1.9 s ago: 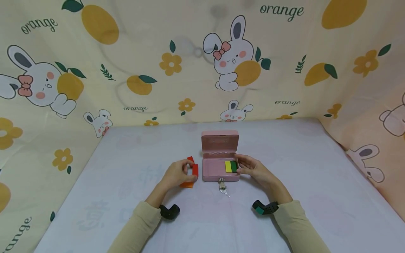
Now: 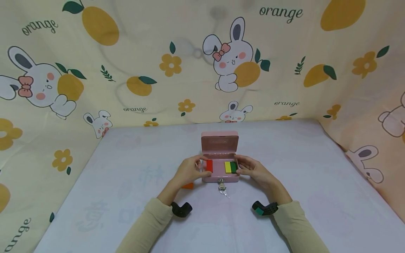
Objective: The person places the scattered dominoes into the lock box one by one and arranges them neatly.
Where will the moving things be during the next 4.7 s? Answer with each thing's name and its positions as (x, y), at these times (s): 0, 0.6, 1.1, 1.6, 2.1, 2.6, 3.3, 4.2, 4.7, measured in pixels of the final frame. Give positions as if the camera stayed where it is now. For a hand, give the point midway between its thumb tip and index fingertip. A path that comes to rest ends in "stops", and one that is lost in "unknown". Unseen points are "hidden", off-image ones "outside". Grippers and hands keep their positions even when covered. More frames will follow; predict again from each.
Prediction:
red domino: (209, 166) (216, 167) (220, 167) stops
left hand: (214, 167) (219, 168) (224, 169) (225, 167) stops

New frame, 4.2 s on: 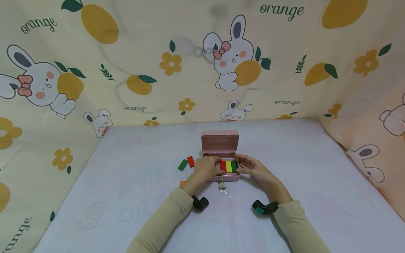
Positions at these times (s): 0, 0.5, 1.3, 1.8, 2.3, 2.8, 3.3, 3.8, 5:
left hand: (227, 166) (227, 166) (225, 166) (219, 166) (212, 168) (203, 166) (194, 165) (190, 164) (186, 167)

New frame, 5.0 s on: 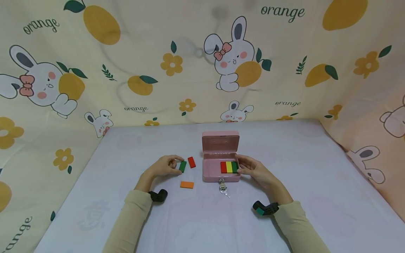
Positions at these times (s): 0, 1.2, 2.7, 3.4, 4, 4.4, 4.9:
green domino: (183, 167) (186, 166) (195, 163) (202, 164) (209, 166) (212, 166) (215, 166)
left hand: (186, 167) (191, 167) (200, 165) (207, 165) (213, 167) (217, 167) (219, 168)

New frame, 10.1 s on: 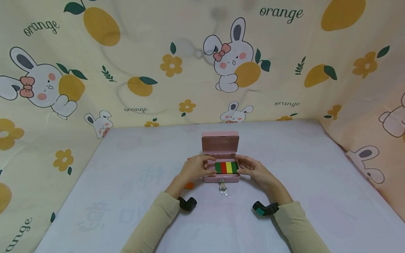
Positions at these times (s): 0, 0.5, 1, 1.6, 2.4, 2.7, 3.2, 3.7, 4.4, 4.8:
left hand: (220, 166) (216, 163) (210, 161) (203, 160) (197, 161) stops

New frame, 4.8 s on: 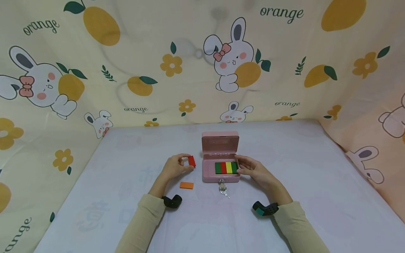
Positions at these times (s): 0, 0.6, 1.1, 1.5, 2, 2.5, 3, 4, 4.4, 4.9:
red domino: (192, 161) (194, 161) (196, 161) (198, 161) (201, 162) (204, 163) (207, 164) (212, 166) stops
left hand: (196, 162) (198, 161) (200, 161) (202, 162) (205, 162) (208, 163) (212, 164) (217, 167) stops

